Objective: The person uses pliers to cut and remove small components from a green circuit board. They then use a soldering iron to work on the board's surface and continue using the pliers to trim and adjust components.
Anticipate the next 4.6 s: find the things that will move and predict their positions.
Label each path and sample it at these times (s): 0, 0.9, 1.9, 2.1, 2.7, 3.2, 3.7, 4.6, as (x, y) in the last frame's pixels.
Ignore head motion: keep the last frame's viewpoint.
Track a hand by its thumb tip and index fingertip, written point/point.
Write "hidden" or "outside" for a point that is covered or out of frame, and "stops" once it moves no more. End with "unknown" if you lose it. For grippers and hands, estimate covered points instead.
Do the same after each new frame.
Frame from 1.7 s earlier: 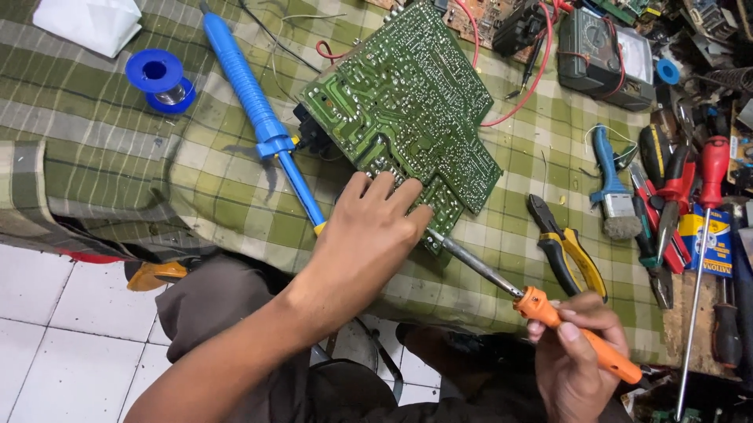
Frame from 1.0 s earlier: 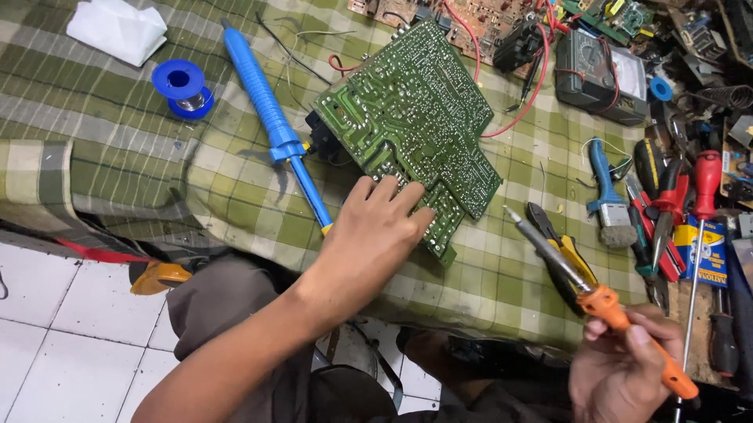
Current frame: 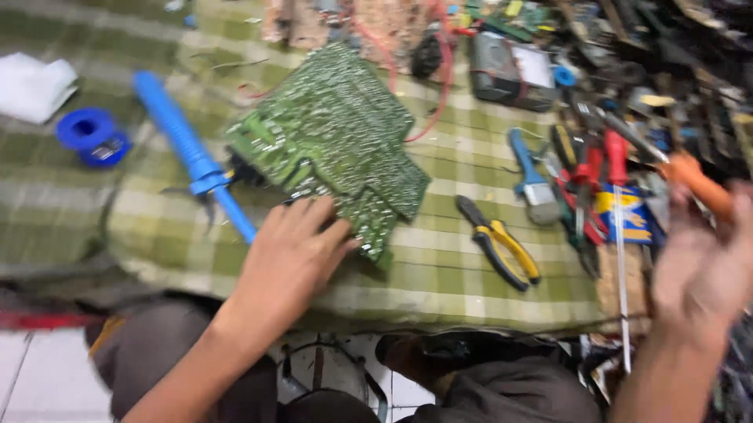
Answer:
orange-handled soldering iron: (682, 169) (711, 69) hidden hidden hidden (617, 86) stops
yellow and black cutting pliers: (488, 233) (488, 233) (488, 233) (488, 233) (488, 233) (490, 232) (492, 232) (452, 247)
left hand: (355, 245)/(336, 240) (357, 259)/(361, 225) (299, 243)/(331, 237) (307, 245)/(332, 243) (326, 246)/(323, 247) (353, 252)/(351, 227) (369, 249)/(353, 229) (376, 253)/(369, 227)
right hand: (741, 196)/(728, 189) outside (600, 109)/(613, 112) (544, 118)/(543, 98) (396, 212)/(386, 189) (398, 233)/(385, 203) (459, 239)/(462, 216) (458, 258)/(453, 262)

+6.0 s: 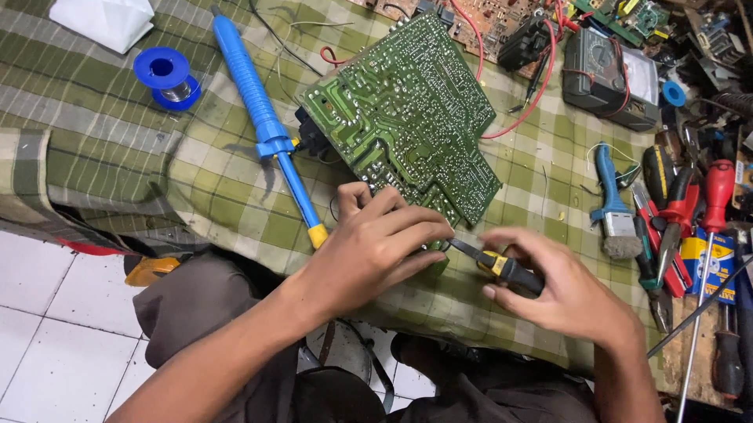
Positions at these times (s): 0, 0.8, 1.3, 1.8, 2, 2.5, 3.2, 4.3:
yellow and black cutting pliers: (497, 263) (494, 266) (498, 265) (503, 259) (497, 262) (495, 261) (557, 228) (564, 227)
thin black wire: (333, 206) (335, 196) (338, 197) (342, 195) (347, 195) (347, 194) hidden hidden
left hand: (445, 254)/(445, 230) (441, 262)/(447, 243) (444, 260)/(451, 243) (455, 253)/(459, 250) (455, 253)/(459, 247) (447, 254)/(463, 254) (421, 228)/(410, 227) (446, 227)/(444, 220)
right hand: (487, 296)/(480, 241) (485, 284)/(483, 268) (491, 281)/(487, 264) (515, 278)/(500, 242) (504, 276)/(497, 255) (500, 275)/(499, 260) (541, 247)/(570, 214) (460, 228)/(465, 217)

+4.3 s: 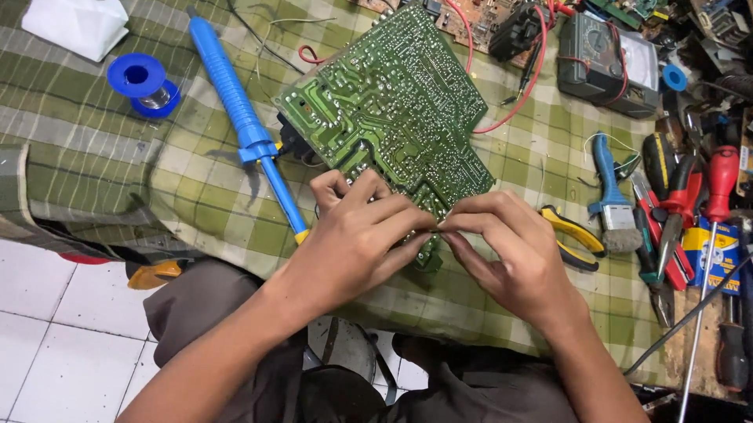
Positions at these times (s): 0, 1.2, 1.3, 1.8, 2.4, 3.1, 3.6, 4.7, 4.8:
yellow and black cutting pliers: (551, 230) (551, 224) (574, 214) (484, 241) (477, 233) (473, 231) stops
left hand: (430, 232)/(427, 226) (415, 243)/(412, 226) (416, 242)/(413, 224) (413, 237)/(407, 221) (409, 231)/(401, 222) (408, 230)/(399, 217) (405, 225)/(398, 217) (406, 230)/(422, 205) (406, 227)/(416, 212)
right hand: (443, 233)/(448, 222) (550, 245)/(568, 227) (579, 237)/(585, 204) (485, 269)/(505, 269) (483, 265)/(506, 261) (480, 259)/(504, 258) (477, 261)/(500, 258) stops

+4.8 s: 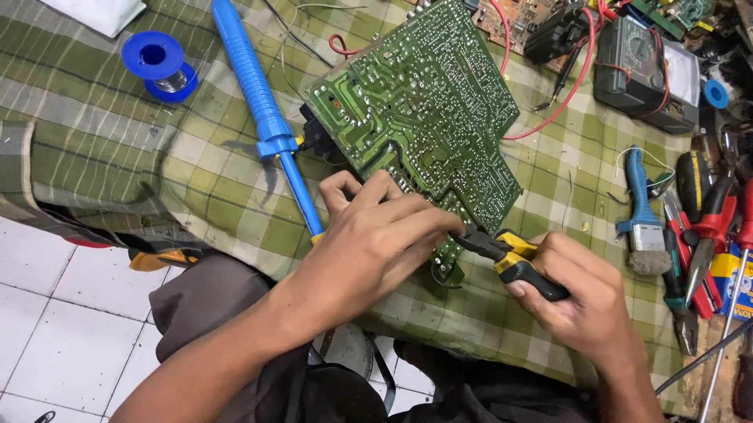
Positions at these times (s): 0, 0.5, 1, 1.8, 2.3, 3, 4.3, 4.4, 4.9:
left hand: (443, 242)/(456, 226) (445, 245)/(452, 233) (448, 249)/(452, 233) (448, 242)/(457, 229) (445, 256)/(443, 234) (444, 254)/(442, 236) (443, 259)/(440, 241) (443, 258)/(438, 240) (452, 252)/(441, 244)
right hand: (515, 281)/(534, 281) (512, 284)/(534, 279) (515, 279)/(513, 238) (501, 266)/(507, 253) (518, 258)/(535, 276) (513, 263)/(541, 288) (523, 269)/(517, 233) (515, 270)/(536, 231) (521, 269)/(551, 286)

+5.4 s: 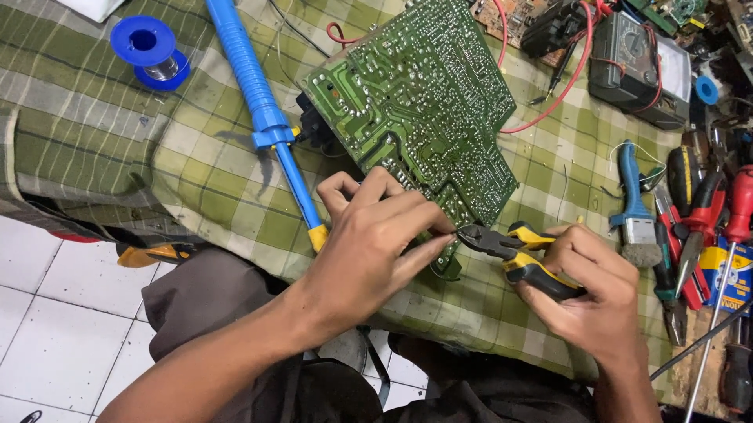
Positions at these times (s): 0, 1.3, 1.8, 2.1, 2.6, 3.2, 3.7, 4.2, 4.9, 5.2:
yellow and black cutting pliers: (519, 250) (516, 251) (517, 255) (517, 256) (522, 253) (519, 250) (516, 251) (543, 266) (549, 281) (544, 289)
thin black wire: hidden hidden hidden hidden hidden hidden hidden (338, 210) (349, 196) (349, 197)
left hand: (454, 242)/(443, 233) (450, 243)/(443, 233) (454, 246)/(449, 230) (458, 242)/(452, 231) (449, 236)/(443, 235) (461, 238)/(456, 229) (454, 235)/(449, 237) (456, 242)/(469, 233) (471, 274)/(462, 269) (476, 276)/(467, 284)
right hand: (517, 266)/(548, 278) (509, 266)/(540, 279) (518, 280)/(523, 236) (510, 275)/(520, 241) (521, 262)/(535, 235) (500, 266)/(536, 278) (497, 269)/(537, 280) (536, 275)/(563, 287) (545, 283)/(567, 296) (538, 295)/(551, 307)

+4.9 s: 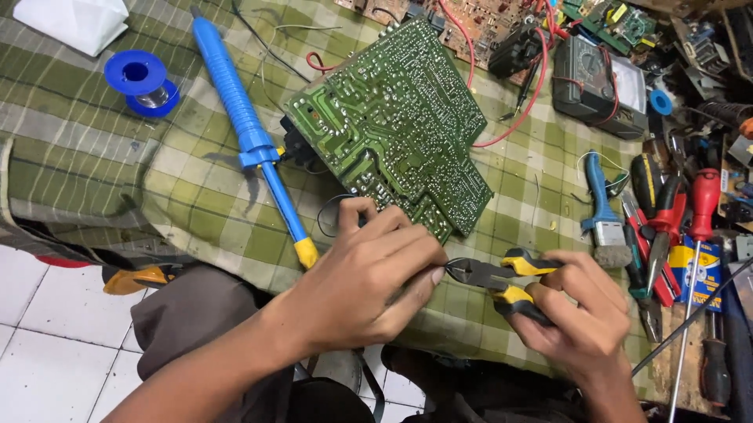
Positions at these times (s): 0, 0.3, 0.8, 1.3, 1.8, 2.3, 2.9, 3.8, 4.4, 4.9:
yellow and black cutting pliers: (513, 280) (509, 287) (487, 282) (501, 273) (475, 295) (486, 278) (541, 228) (547, 242) stops
thin black wire: (325, 208) (324, 209) (334, 202) (344, 196) hidden hidden (348, 201) (326, 209) (338, 206) (327, 209)
left hand: (438, 275)/(430, 271) (441, 275)/(435, 284) (434, 264)/(428, 268) (422, 253)/(405, 278) (422, 260)/(421, 264) (419, 259)/(396, 270) (450, 284)/(435, 279) (459, 310)/(455, 301) (455, 290)/(448, 288) (452, 295)/(449, 321)
right hand: (512, 283)/(533, 295) (506, 294)/(519, 305) (481, 309)/(510, 318) (489, 284)/(524, 294) (493, 314)/(468, 323) (476, 299)/(503, 309) (534, 253)/(549, 252) (476, 299)/(489, 289) (487, 298)/(499, 279) (476, 298)/(481, 317)

